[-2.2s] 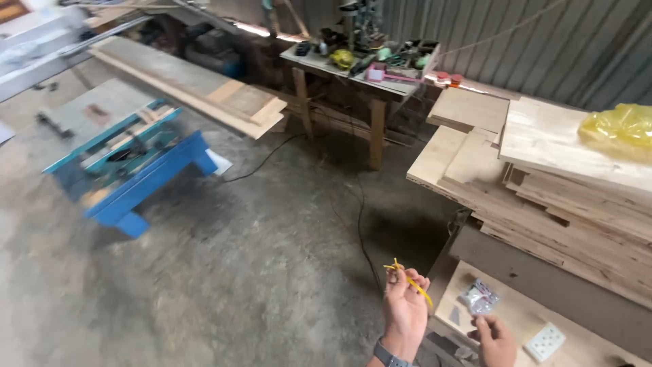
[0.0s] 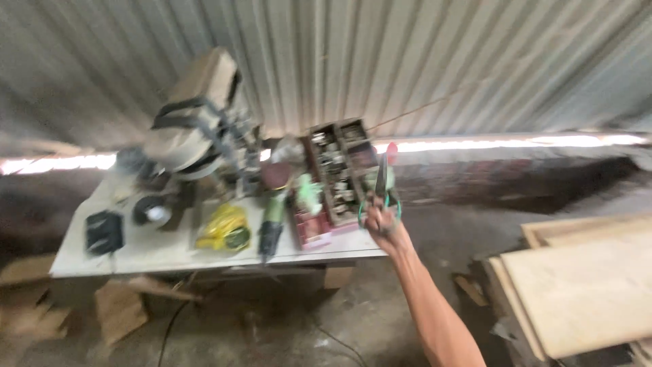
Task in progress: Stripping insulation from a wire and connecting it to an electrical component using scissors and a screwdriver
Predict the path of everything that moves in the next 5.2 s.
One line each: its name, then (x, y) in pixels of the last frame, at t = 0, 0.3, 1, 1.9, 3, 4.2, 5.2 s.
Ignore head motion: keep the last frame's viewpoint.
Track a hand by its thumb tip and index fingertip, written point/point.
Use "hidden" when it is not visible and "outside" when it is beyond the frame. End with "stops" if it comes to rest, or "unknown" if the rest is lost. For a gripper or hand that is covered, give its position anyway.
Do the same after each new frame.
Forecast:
large green-handled scissors: (381, 196) outside hidden hidden hidden hidden hidden
right hand: (372, 210)/(376, 201) outside/(505, 329) unknown

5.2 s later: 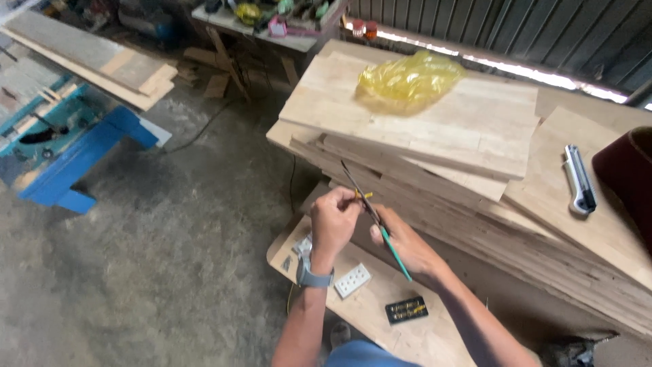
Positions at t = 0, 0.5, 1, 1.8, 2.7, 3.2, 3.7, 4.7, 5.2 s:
yellow electrical wire: (362, 197) (329, 178) (324, 202) (333, 200) (344, 200) (349, 199) (359, 199) (304, 270) (329, 222)
large green-handled scissors: (378, 222) (351, 205) (351, 221) (358, 216) (398, 208) (468, 123) (467, 115) stops
left hand: (358, 200)/(362, 197) (327, 184)/(329, 184) (345, 212)/(334, 202) (363, 220)/(339, 210) (339, 205)/(341, 208) (344, 202)/(354, 205) (352, 198)/(361, 209) (302, 251)/(306, 249) (327, 224)/(334, 236)
right hand: (366, 223)/(362, 212) (339, 208)/(339, 204) (334, 230)/(346, 221) (354, 243)/(354, 229) (387, 221)/(392, 202) (445, 146)/(477, 131) (376, 202)/(368, 187) (397, 187)/(397, 190) (367, 210)/(364, 199)

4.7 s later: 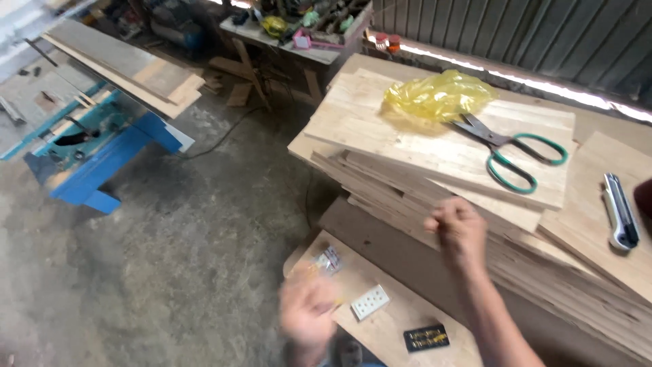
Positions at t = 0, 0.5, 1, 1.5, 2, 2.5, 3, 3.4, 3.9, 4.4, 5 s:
yellow electrical wire: (324, 291) (352, 242) (382, 239) (396, 242) (396, 249) (391, 242) (390, 222) (399, 212) (422, 207) (427, 215) (425, 216)
large green-handled scissors: (498, 142) (498, 142) (498, 142) (498, 142) (498, 142) (498, 142) (499, 144) (514, 181) (461, 259) (449, 250) (445, 251)
left hand: (322, 270)/(327, 269) (349, 244)/(356, 257) (378, 240)/(384, 253) (399, 244)/(403, 225) (397, 241)/(391, 244) (377, 232)/(382, 238) (381, 213)/(384, 218) (393, 203)/(395, 209) (415, 201)/(416, 207) (426, 207)/(424, 210) (423, 210)/(422, 217)
right hand: (423, 210)/(422, 213) (389, 230)/(386, 218) (387, 237)/(387, 243) (397, 236)/(397, 242) (399, 236)/(397, 243) (408, 226)/(408, 223) (507, 178)/(523, 144) (522, 192)/(502, 193) (485, 289)/(435, 244) (465, 265)/(425, 236) (465, 262)/(420, 244)

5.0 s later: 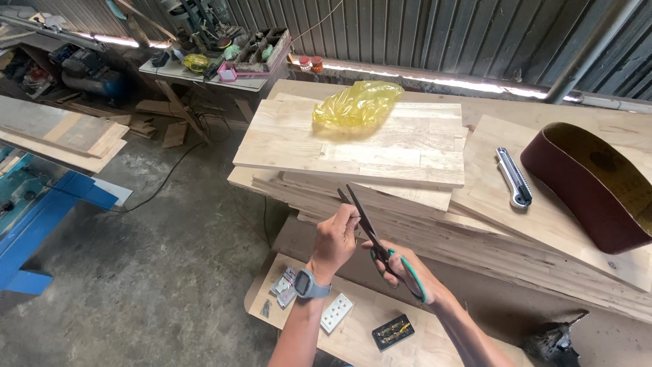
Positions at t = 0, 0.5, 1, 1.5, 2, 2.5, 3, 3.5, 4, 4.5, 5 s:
yellow electrical wire: (358, 221) (366, 227) (365, 229) (358, 235) (353, 221) (352, 223) (347, 224) (343, 229) (342, 233) (340, 241) (337, 252)
large green-handled scissors: (380, 249) (402, 229) (398, 215) (403, 213) (377, 248) (369, 241) (364, 248) (361, 254) (360, 253) (363, 259) (359, 264)
left hand: (354, 216)/(355, 222) (360, 226)/(359, 209) (361, 228)/(368, 224) (360, 239)/(363, 232) (342, 231)/(352, 218) (344, 231)/(351, 230) (336, 232)/(344, 235) (332, 239)/(338, 243) (340, 242)/(341, 246) (357, 261)/(341, 250) (355, 261)/(328, 260)
right hand: (394, 255)/(361, 248) (382, 241)/(383, 223) (370, 228)/(382, 215) (380, 220)/(389, 210) (366, 273)/(377, 232) (358, 271)/(367, 227) (351, 266)/(359, 237) (347, 268)/(357, 249) (348, 270)/(358, 255) (353, 265)/(360, 267) (363, 285)/(342, 266)

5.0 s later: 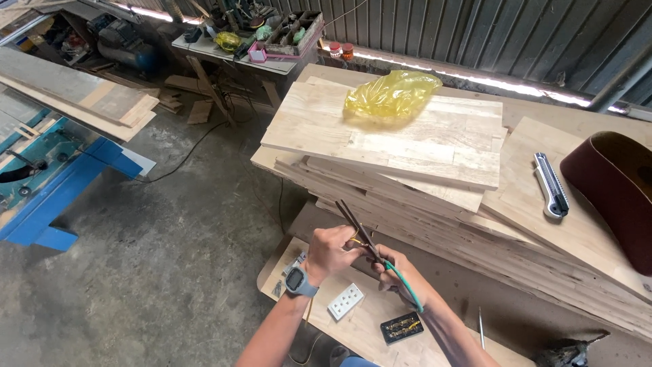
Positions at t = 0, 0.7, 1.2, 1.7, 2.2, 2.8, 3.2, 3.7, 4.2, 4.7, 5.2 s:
yellow electrical wire: (357, 242) (368, 274) (332, 232) (324, 236) (322, 241) (309, 250) (292, 255) (279, 274) (283, 309) outside outside
large green-handled scissors: (378, 256) (399, 238) (470, 130) (461, 122) stops
left hand: (374, 252)/(346, 248) (381, 262)/(359, 274) (332, 234)/(347, 244) (325, 237)/(329, 237) (323, 243)/(326, 246) (307, 251)/(307, 253) (292, 258)/(294, 266) (278, 276)/(276, 284) (283, 311)/(283, 323) outside outside
right hand: (379, 276)/(359, 256) (389, 261)/(386, 237) (447, 141)/(485, 135) (446, 135)/(476, 132) (340, 243)/(329, 232) (320, 255)/(325, 259) (295, 268)/(301, 243) (296, 280)/(301, 286) (297, 311)/(292, 305) outside outside

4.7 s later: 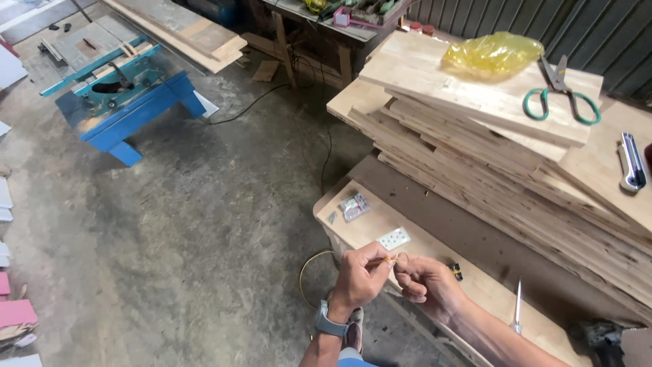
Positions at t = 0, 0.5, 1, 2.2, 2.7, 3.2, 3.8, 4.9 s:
yellow electrical wire: (389, 259) (397, 278) (401, 289) (378, 230) (371, 222) (360, 213) (366, 228) (372, 240)
left hand: (391, 259)/(389, 266) (400, 280)/(398, 290) (403, 290)/(401, 297) (378, 231)/(378, 238) (374, 225)/(375, 218) (370, 216)/(367, 217) (369, 228)/(363, 232) (373, 240)/(372, 244)
right hand: (398, 264)/(405, 273) (410, 283)/(405, 281) (411, 293)/(423, 298) (391, 234)/(389, 232) (387, 232)/(389, 241) (389, 217)/(363, 202) (376, 231)/(378, 231) (384, 241)/(375, 232)

